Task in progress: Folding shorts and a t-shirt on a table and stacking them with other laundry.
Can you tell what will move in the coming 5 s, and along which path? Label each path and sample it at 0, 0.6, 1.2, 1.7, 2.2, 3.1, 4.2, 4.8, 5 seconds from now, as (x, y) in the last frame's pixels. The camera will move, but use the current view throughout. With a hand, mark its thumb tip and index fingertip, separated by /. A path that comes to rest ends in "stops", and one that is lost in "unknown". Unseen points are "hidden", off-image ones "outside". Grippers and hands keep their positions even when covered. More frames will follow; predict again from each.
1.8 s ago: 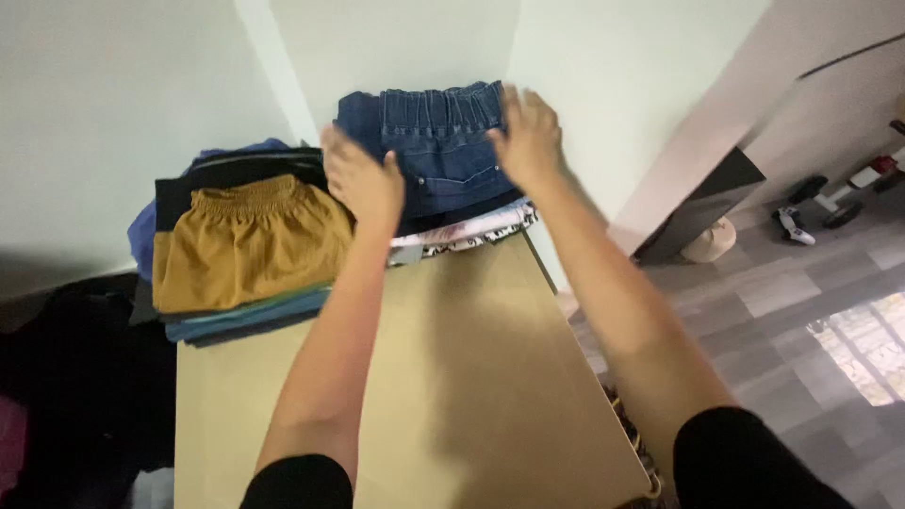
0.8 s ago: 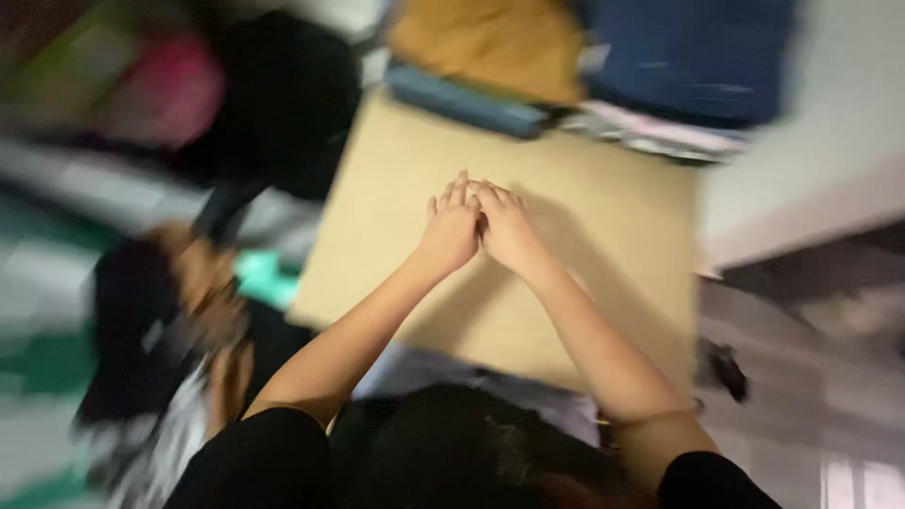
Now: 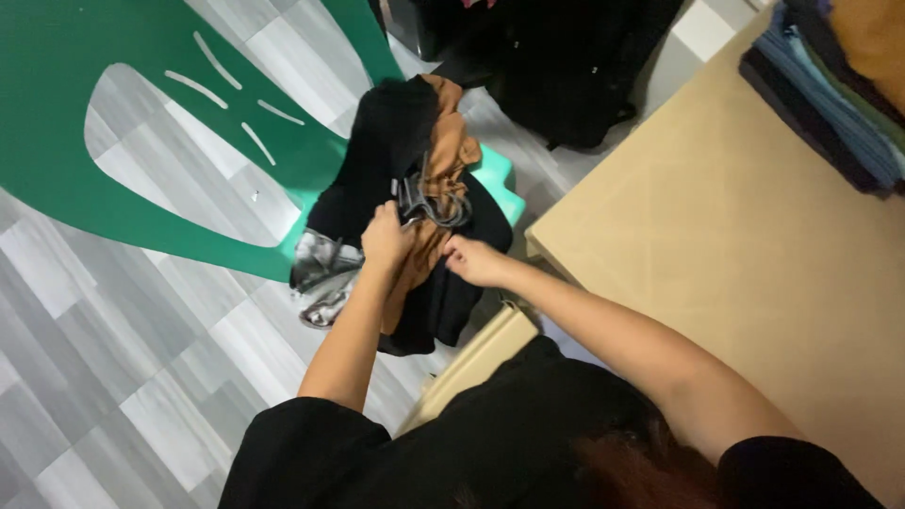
brown shorts: (441, 177) (431, 118) (434, 122) (428, 101) (488, 45) outside (829, 266) (829, 299) (861, 320)
gray tie-dye shorts: (325, 276) (409, 255) (413, 260) (420, 247) (485, 221) (841, 285) (735, 364) stops
black plastic hanger: (444, 206) (461, 194) (457, 194) (469, 171) (571, 106) hidden outside outside outside
black garment on a hanger: (375, 156) (360, 152) (369, 173) (365, 156) (363, 172) (489, 213) stops
left hand: (415, 222)/(393, 208) (383, 184)/(381, 183) (402, 209)/(404, 193) (394, 196)/(361, 171) (381, 200)/(356, 199) (745, 316)/(777, 279) (737, 204)/(745, 207) (838, 479)/(876, 483) outside
right hand: (448, 260)/(446, 249) (431, 228)/(426, 226) (421, 216)/(415, 207) (424, 204)/(462, 153) (529, 161)/(562, 110) outside outside outside outside

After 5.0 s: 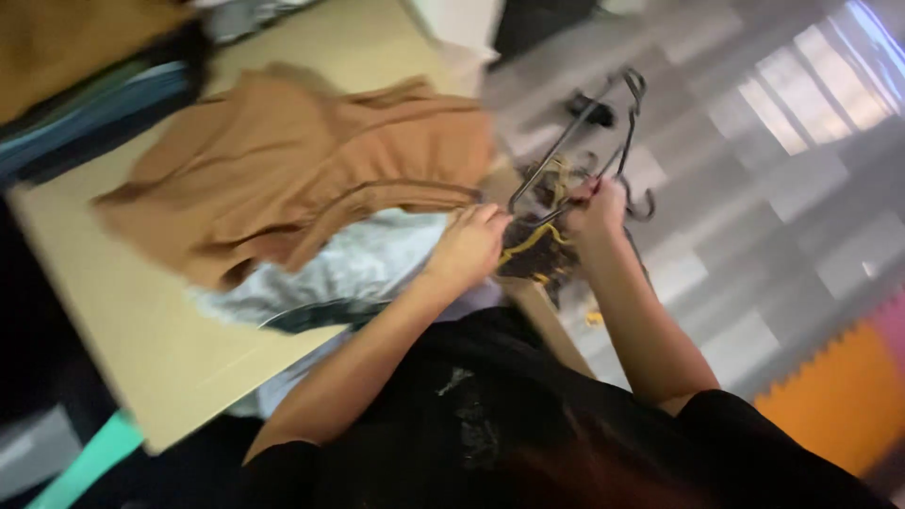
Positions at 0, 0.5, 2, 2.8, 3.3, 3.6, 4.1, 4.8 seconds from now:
brown shorts: (304, 170) (304, 170) (304, 170) (304, 170) (304, 170) (304, 170) (304, 170) (306, 129)
gray tie-dye shorts: (346, 269) (346, 269) (385, 209) (378, 223) (354, 237) (354, 237) (354, 237) (391, 211)
black plastic hanger: (594, 156) (625, 239) hidden hidden hidden hidden hidden hidden
black plastic hanger: hidden hidden hidden (365, 192) (692, 85) (688, 122) hidden hidden
left hand: (499, 236)/(506, 222) (517, 259)/(518, 245) (266, 243)/(254, 228) (357, 178)/(358, 176) (465, 140)/(471, 123) (580, 204)/(589, 195) (543, 181)/(549, 168) (369, 225)/(363, 184)
right hand: (606, 174)/(596, 182) (555, 247)/(548, 245) (333, 277)/(303, 252) (400, 221)/(360, 198) (692, 74)/(715, 42) (661, 150)/(653, 137) (577, 186)/(581, 169) (428, 101)/(409, 71)

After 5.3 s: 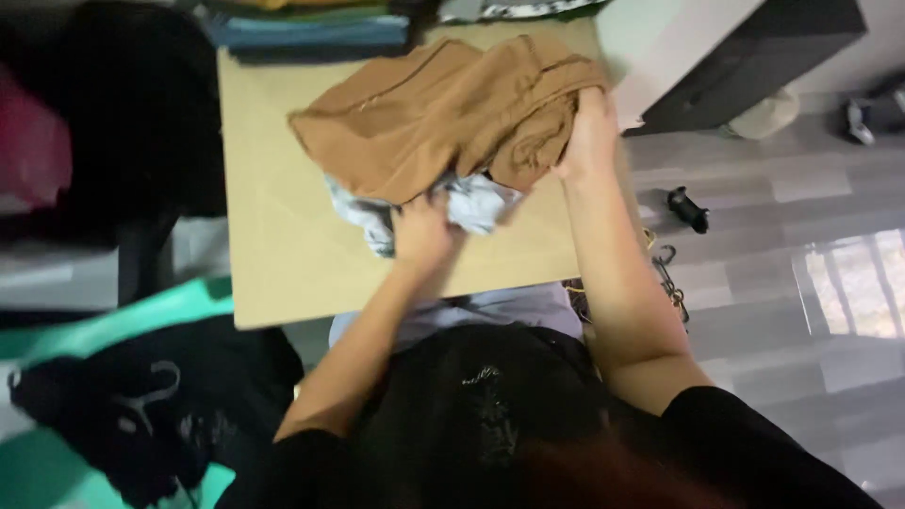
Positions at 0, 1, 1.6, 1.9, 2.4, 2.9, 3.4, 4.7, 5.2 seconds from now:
brown shorts: (452, 116) (263, 303) (406, 172) (431, 151) (428, 247) (441, 166) (462, 133) (466, 213) (449, 209)
gray tie-dye shorts: (431, 205) (131, 403) stops
left hand: (456, 235)/(442, 197) (181, 323)/(148, 294) (255, 64)/(283, 49) (379, 34)/(423, 13) (332, 87)/(389, 89) (288, 139)/(283, 125) (297, 123)/(297, 114) (467, 156)/(467, 139) (445, 148)/(449, 133)
right hand: (582, 77)/(564, 64) (198, 295)/(177, 295) (501, 178)/(487, 162) (541, 197)/(530, 179) (516, 202)/(508, 182) (604, 128)/(596, 106) (615, 129)/(626, 137) (517, 137)/(515, 134) (501, 155)/(486, 149)

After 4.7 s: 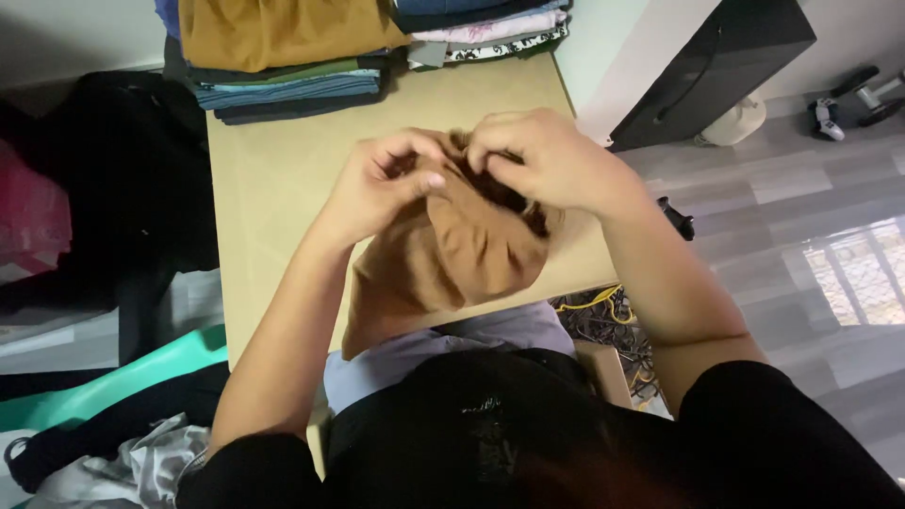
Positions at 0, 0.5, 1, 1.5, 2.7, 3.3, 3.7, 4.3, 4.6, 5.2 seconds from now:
brown shorts: (450, 240) (433, 239) (443, 219) (431, 66) (458, 215) (440, 213) outside (309, 17) stops
gray tie-dye shorts: (127, 469) (127, 469) (127, 469) (127, 469) (127, 469) (127, 469) (127, 469) (127, 469) (127, 469) outside
left hand: (444, 188)/(442, 172) (422, 183)/(424, 168) (381, 171)/(373, 130) (319, 90)/(315, 83) (452, 226)/(438, 188) (392, 199)/(373, 187) outside (270, 50)/(192, 16) (267, 247)/(236, 223) (232, 436)/(210, 439)
right hand: (488, 165)/(486, 163) (476, 183)/(462, 179) (541, 178)/(511, 151) (553, 95)/(565, 88) (460, 229)/(466, 188) (482, 209)/(486, 161) outside (346, 42)/outside (277, 252)/(257, 252) (302, 396)/(267, 394)

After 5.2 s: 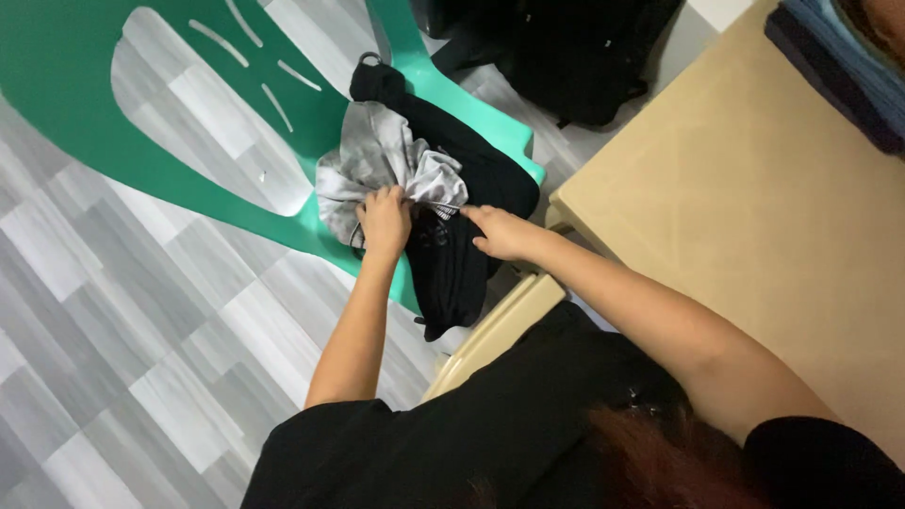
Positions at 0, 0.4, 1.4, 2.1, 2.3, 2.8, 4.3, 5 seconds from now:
gray tie-dye shorts: (385, 173) (422, 196) outside outside outside outside outside outside
left hand: (411, 207)/(400, 191) (516, 202)/(495, 179) (715, 187)/(741, 171) outside outside (692, 355)/(667, 328) (802, 160)/(786, 136) outside
right hand: (475, 246)/(459, 214) (447, 200)/(460, 136) outside (705, 354)/(716, 340) (740, 363)/(752, 348) outside outside outside

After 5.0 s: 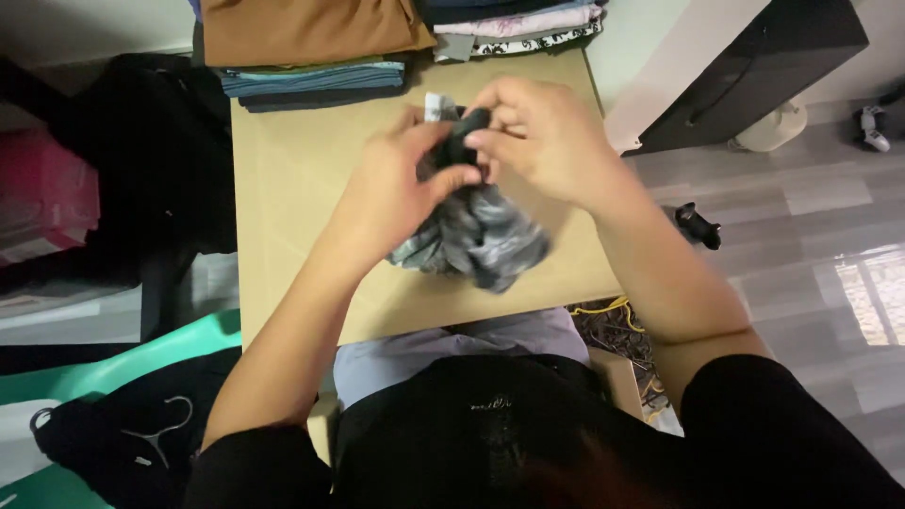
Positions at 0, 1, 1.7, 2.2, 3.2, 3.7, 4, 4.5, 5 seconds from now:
gray tie-dye shorts: (467, 212) (457, 174) (440, 217) (453, 68) (456, 254) (454, 252) (454, 253) (457, 248) (448, 237)
left hand: (473, 175)/(457, 132) (338, 102)/(358, 96) (384, 136)/(395, 133) (341, 70)/(364, 35) (441, 188)/(448, 160) (442, 194)/(428, 162) (411, 156)/(401, 151) (359, 158)/(380, 160) (497, 234)/(503, 195)
right hand: (470, 146)/(469, 130) (577, 127)/(609, 40) (542, 143)/(557, 130) (549, 87)/(558, 35) (475, 185)/(479, 173) (491, 157)/(496, 158) (497, 177)/(513, 166) (539, 174)/(553, 172) (486, 147)/(492, 148)

